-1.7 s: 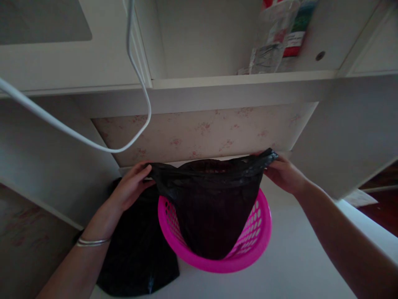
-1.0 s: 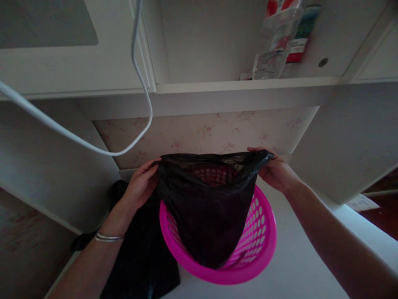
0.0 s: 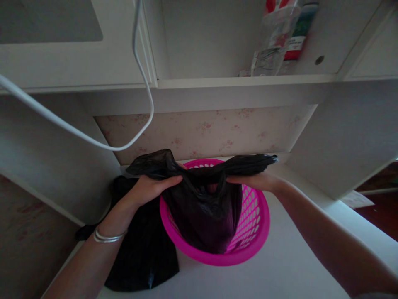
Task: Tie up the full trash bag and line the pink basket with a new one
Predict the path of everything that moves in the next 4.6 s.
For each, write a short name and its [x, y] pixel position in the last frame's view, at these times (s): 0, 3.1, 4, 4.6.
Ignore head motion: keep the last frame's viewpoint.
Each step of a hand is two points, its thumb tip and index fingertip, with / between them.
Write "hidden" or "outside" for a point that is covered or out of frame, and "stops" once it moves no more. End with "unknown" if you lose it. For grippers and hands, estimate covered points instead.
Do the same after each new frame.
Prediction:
filled black trash bag: [205, 203] [207, 235] [203, 225] [208, 224]
left hand: [182, 178]/[180, 171] [139, 235]/[157, 173] [132, 180]/[125, 174] [140, 179]/[132, 170]

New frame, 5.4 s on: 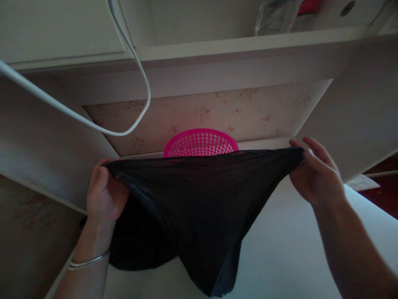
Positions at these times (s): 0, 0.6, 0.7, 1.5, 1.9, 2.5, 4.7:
filled black trash bag: [208, 212] [208, 220] [208, 222] [214, 247] [209, 251] [214, 251] [210, 250]
left hand: [106, 166]/[110, 163] [163, 176]/[166, 176] [164, 176]/[167, 177] [203, 223]/[202, 219] [186, 205]/[192, 216] [198, 213]/[205, 219] [209, 233]/[210, 226]
right hand: [301, 154]/[307, 141] [256, 183]/[246, 178] [258, 188]/[246, 181] [239, 219]/[228, 215] [236, 210]/[239, 237] [231, 221]/[218, 210] [215, 221]/[207, 219]

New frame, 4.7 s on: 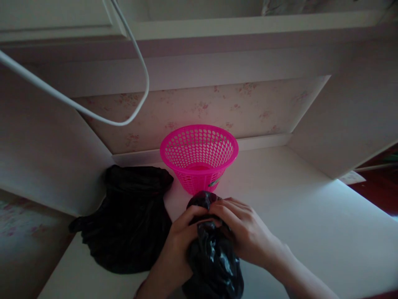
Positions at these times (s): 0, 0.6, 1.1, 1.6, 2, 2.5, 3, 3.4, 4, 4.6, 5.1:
filled black trash bag: [213, 253] [219, 253] [219, 253] [224, 251] [224, 244] [228, 255] [224, 254] [224, 251] [222, 250] [223, 256] [222, 258]
left hand: [212, 235]/[212, 227] [221, 238]/[230, 225] [219, 237]/[223, 225] [218, 246]/[229, 234] [208, 247]/[227, 241] [229, 266]/[244, 243] [225, 255]/[238, 241] [210, 250]/[224, 245] [213, 243]/[222, 233] [220, 214]/[226, 203] [226, 203]/[234, 204]
right hand: [218, 221]/[209, 220] [215, 214]/[209, 204] [224, 225]/[215, 196] [225, 202]/[222, 212] [234, 181]/[230, 188] [237, 194]/[236, 194] [220, 213]/[208, 208] [226, 196]/[219, 206] [226, 201]/[220, 202] [214, 245]/[209, 212] [220, 227]/[213, 233]

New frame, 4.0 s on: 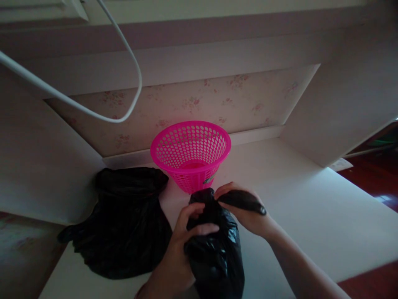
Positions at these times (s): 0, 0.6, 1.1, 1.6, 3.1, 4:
filled black trash bag: [216, 249] [219, 255] [217, 257] [239, 231] [276, 181] [276, 181]
empty black trash bag: [123, 226] [123, 226] [123, 226] [123, 226] [128, 226] [141, 240]
left hand: [208, 241]/[216, 231] [214, 212]/[220, 200] [219, 201]/[228, 201] [209, 213]/[213, 218] [89, 227]/[84, 226] [138, 249]/[115, 233]
right hand: [219, 199]/[214, 200] [209, 243]/[203, 210] [215, 225]/[208, 231] [248, 210]/[241, 212] [273, 187]/[282, 191] [175, 223]/[171, 204]

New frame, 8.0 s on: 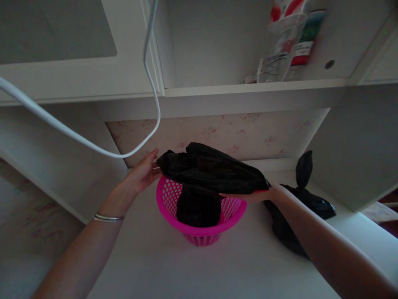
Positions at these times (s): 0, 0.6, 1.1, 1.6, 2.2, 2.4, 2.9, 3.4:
empty black trash bag: [205, 181] [201, 185] [197, 184] [195, 191] [196, 213] [199, 211] [203, 202] [202, 201]
left hand: [162, 151]/[164, 158] [173, 174]/[176, 167] [162, 186]/[161, 175] [159, 198]/[159, 184] [161, 243]/[154, 217] [168, 237]/[157, 216] [176, 228]/[171, 215] [155, 176]/[155, 175]

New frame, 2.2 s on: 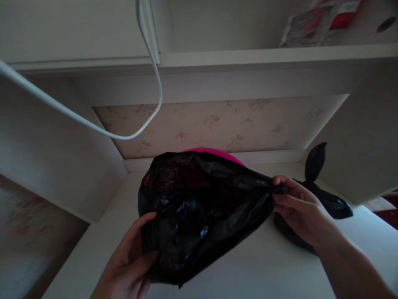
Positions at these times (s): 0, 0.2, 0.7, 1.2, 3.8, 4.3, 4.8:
empty black trash bag: [199, 212] [202, 208] [206, 197] [205, 197] [216, 221] [215, 216] [212, 216]
left hand: [160, 246]/[152, 214] [167, 237]/[155, 212] [176, 224]/[170, 210] [151, 169]/[152, 167] [180, 234]/[184, 256] unknown
right hand: [270, 193]/[272, 184] [270, 200]/[268, 189] [246, 191]/[243, 179] [246, 158]/[241, 155] [275, 289]/[228, 245] [272, 294]/[251, 270] [277, 277]/[237, 248]

